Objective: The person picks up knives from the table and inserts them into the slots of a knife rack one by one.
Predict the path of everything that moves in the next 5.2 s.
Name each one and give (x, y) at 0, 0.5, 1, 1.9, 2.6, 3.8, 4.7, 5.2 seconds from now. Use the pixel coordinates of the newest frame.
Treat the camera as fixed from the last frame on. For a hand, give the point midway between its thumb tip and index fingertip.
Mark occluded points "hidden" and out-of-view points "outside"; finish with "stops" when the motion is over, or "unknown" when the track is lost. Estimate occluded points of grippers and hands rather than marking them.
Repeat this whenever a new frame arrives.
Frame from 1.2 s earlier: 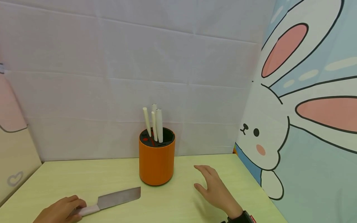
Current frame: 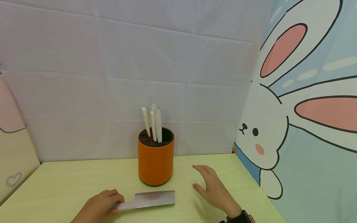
white-handled cleaver knife: (140, 201) (160, 201) (172, 201) (177, 204) stops
left hand: (122, 209) (143, 207) (156, 207) (162, 212) (160, 207) (141, 176) stops

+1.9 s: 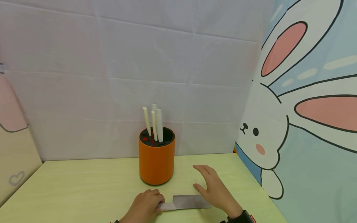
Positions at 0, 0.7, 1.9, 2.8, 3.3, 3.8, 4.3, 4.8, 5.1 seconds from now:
white-handled cleaver knife: (177, 203) (176, 203) (176, 203) (176, 203) (177, 202) (177, 193) (174, 177) (171, 165) (173, 159)
left hand: (162, 210) (161, 206) (142, 175) stops
right hand: (193, 175) (192, 176) (165, 191) (159, 207) (160, 206) (161, 192) (165, 174) (167, 158) (170, 151)

